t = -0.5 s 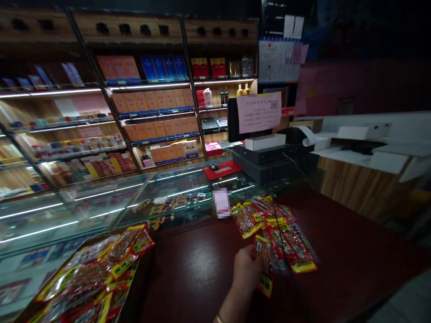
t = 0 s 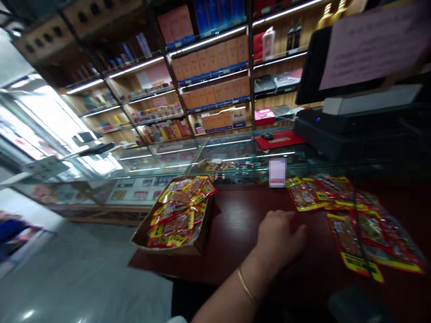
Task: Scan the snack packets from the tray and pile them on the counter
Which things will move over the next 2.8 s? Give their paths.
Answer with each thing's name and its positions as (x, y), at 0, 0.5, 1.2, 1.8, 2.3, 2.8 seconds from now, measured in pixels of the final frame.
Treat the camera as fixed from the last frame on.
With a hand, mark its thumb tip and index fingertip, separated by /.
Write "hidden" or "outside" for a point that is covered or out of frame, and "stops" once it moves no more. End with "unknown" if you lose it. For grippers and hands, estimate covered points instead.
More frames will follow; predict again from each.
left hand: (298, 227)/(292, 215) (180, 232)/(181, 217) (186, 223)/(182, 214) (187, 224)/(178, 220) stops

